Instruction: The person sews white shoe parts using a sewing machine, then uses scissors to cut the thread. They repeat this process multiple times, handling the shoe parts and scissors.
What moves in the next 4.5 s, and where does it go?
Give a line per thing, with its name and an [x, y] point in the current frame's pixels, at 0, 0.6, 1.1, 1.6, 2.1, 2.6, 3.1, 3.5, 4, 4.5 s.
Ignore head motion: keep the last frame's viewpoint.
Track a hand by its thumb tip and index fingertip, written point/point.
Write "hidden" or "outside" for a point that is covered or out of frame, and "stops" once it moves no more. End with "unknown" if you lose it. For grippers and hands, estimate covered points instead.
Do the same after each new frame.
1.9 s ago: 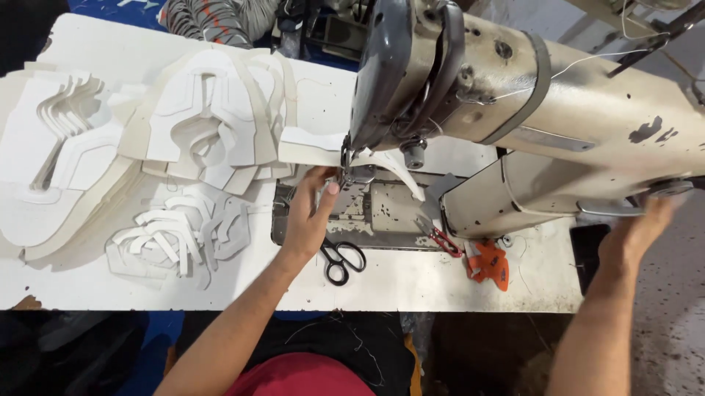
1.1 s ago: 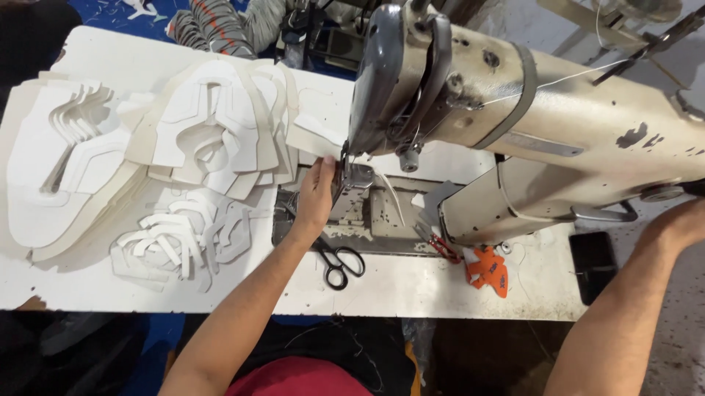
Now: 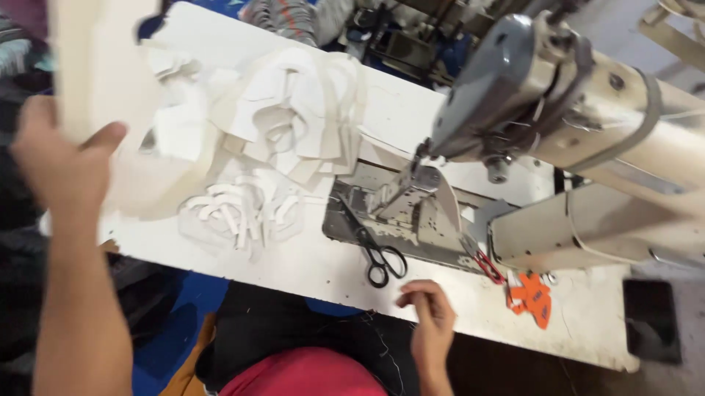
white shoe upper with beige edge: [116, 110] [377, 249] stops
small white angled strip: hidden hidden hidden hidden [343, 267] [339, 267] [356, 254] [358, 253] [365, 253] [373, 251]
left hand: [123, 133]/[85, 116] [335, 267]/[332, 244] [308, 230]/[298, 218] [304, 218]/[296, 208] [340, 248]/[351, 239] [339, 277]/[343, 257] [358, 258]/[355, 253] [360, 257]/[355, 253] [337, 248]/[323, 225] [365, 254]/[362, 243]
right hand: [416, 292]/[408, 291] [433, 298]/[446, 284] [371, 273]/[381, 253] [370, 269]/[376, 253] [372, 270]/[373, 251] [374, 271]/[372, 250] [373, 270]/[371, 251] [361, 278]/[369, 252] [363, 289]/[378, 257] [367, 295]/[383, 267]

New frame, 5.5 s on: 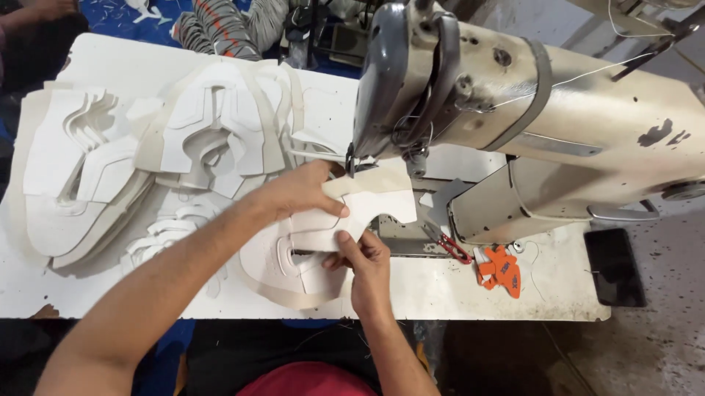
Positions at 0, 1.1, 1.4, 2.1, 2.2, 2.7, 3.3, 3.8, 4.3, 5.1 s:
white shoe upper with beige edge: [322, 143] [322, 143] [322, 143] [322, 143] [322, 143] [322, 143] [322, 143] [264, 154] [198, 105] [220, 135]
white shoe upper with beige edge: [319, 225] [318, 203] [324, 199] [327, 196] [331, 198] [357, 204] [355, 203] [356, 209] stops
black scissors: [331, 262] [331, 262] [331, 262] [331, 262] [331, 262] [331, 262] [332, 294] [336, 298] [319, 271] [311, 257]
small white angled strip: [336, 220] [340, 192] [348, 182] [336, 186] [342, 187] [352, 195] stops
left hand: [345, 213]/[349, 182] [348, 185]/[351, 145] [342, 189]/[324, 135] [341, 178]/[332, 161] [342, 181]/[331, 163] [348, 193]/[327, 172] [344, 191]/[325, 169] [289, 130]/[268, 160] [259, 169]/[245, 152] [249, 166]/[238, 163]
right hand: [342, 232]/[333, 233] [349, 195]/[342, 199] [352, 189]/[345, 197] [364, 182]/[347, 206] [389, 191]/[367, 202] [364, 285]/[367, 267] [343, 289]/[341, 271] [337, 310]/[342, 308] [320, 289]/[330, 279] [314, 269]/[323, 262]

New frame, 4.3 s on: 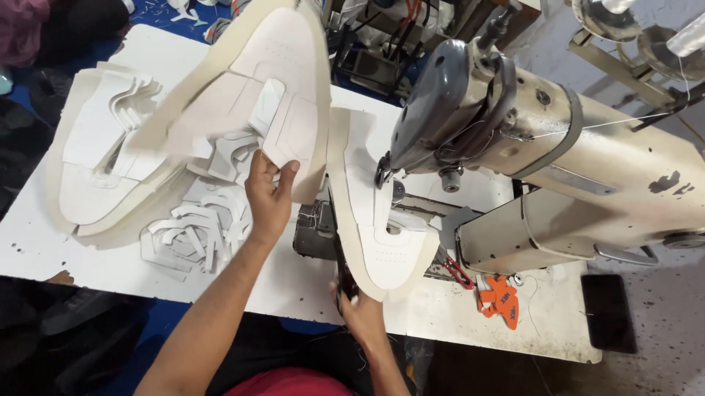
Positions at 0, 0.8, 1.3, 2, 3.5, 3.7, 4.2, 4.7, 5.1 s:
white shoe upper with beige edge: [259, 97] [277, 126] [263, 110] stops
white shoe upper with beige edge: [374, 215] [374, 215] [384, 208] [394, 205] [356, 182] [370, 183] [373, 208] [375, 200] [378, 189]
black scissors: [343, 264] [340, 248] [348, 258] stops
small white angled strip: [380, 204] [380, 204] [384, 191] [386, 195] [355, 171] [364, 170] hidden hidden hidden
left hand: [297, 163]/[286, 146] [285, 160]/[274, 156] [361, 177]/[336, 137] [379, 203]/[370, 177] [352, 225]/[346, 196] [347, 194]/[350, 182] [357, 228]/[353, 205] [367, 220]/[361, 195] [370, 191]/[368, 172]
right hand: [331, 286]/[340, 279] [331, 265]/[340, 259] [431, 254]/[426, 236] [413, 254]/[441, 218] [544, 250]/[590, 231] [546, 248]/[595, 234] [500, 243]/[523, 222] [393, 231]/[389, 227] [398, 207]/[392, 206]

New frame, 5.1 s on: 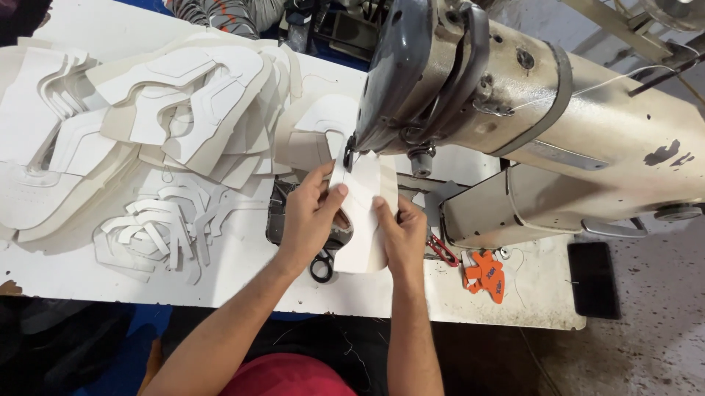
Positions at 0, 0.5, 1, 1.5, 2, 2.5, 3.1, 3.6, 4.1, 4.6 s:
white shoe upper with beige edge: [355, 181] [359, 176] [343, 179] [367, 173] [338, 162] [323, 159] stops
white shoe upper with beige edge: [50, 148] [50, 148] [50, 148] [50, 148] [50, 148] [36, 125] [310, 261] [322, 260] [321, 262] [324, 256]
small white angled strip: [228, 207] [228, 207] [228, 207] [228, 207] [228, 207] [228, 207] [228, 207] [246, 208] [294, 272] [299, 257]
left hand: [344, 186]/[343, 164] [352, 202]/[339, 169] [330, 196]/[325, 172] [341, 143]/[350, 140] [183, 133]/[128, 107] [39, 161]/outside [262, 268]/[261, 248] [255, 225]/[247, 211] [292, 264]/[292, 263] [306, 266]/[272, 225]
right hand: [377, 200]/[371, 198] [374, 199]/[365, 199] [356, 192]/[377, 162] [367, 186]/[388, 170] [377, 178]/[390, 157] [362, 265]/[386, 238] [376, 294]/[396, 273] [321, 281]/[333, 260] [317, 280]/[322, 260] [317, 279]/[324, 257]

